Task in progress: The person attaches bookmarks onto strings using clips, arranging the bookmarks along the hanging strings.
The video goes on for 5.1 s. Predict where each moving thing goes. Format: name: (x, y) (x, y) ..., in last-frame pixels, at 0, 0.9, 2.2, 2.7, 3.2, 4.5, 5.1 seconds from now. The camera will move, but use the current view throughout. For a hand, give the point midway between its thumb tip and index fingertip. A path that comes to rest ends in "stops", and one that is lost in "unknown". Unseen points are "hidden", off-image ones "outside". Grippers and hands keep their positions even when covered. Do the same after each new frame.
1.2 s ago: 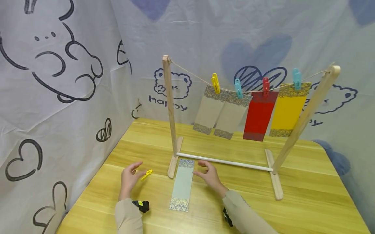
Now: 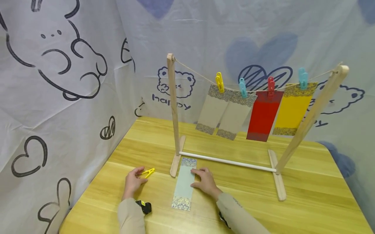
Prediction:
pale green bookmark with patterned ends: (185, 183) (194, 188) (197, 194) (198, 190) (197, 183) (198, 168) (200, 160)
yellow clothespin: (148, 173) (149, 172) (148, 172) (148, 172) (150, 168) (159, 151) (162, 143)
left hand: (147, 171) (148, 170) (147, 170) (147, 169) (148, 164) (156, 151) (159, 141)
right hand: (189, 174) (198, 175) (201, 173) (202, 167) (203, 162) (203, 148) (207, 141)

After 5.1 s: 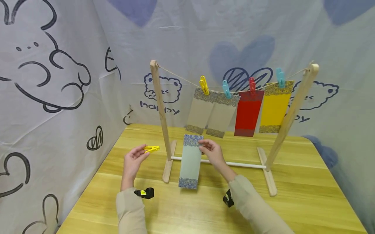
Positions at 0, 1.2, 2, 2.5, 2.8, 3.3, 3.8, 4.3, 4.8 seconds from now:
pale green bookmark with patterned ends: (190, 162) (186, 143) (183, 132) (182, 128) (183, 127) (181, 121) (183, 116) (181, 113) (180, 113)
yellow clothespin: (152, 149) (153, 130) (154, 123) (153, 118) (152, 113) (151, 104) (152, 94) (155, 83) (158, 74)
left hand: (149, 147) (149, 130) (150, 123) (148, 118) (148, 114) (146, 105) (147, 94) (151, 84) (155, 74)
right hand: (197, 143) (192, 125) (189, 116) (189, 112) (189, 110) (189, 104) (191, 100) (189, 98) (189, 98)

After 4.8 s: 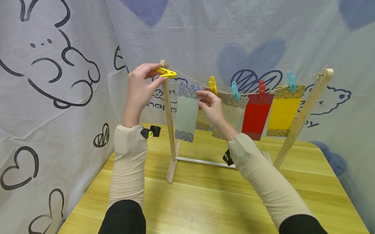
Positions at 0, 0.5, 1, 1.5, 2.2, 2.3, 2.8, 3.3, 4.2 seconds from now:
yellow clothespin: (167, 73) (178, 63) (182, 62) (182, 67) (181, 69) (182, 72) (184, 77) stops
left hand: (164, 74) (175, 64) (181, 63) (179, 65) (178, 65) (179, 67) (181, 71) (182, 73) (184, 75)

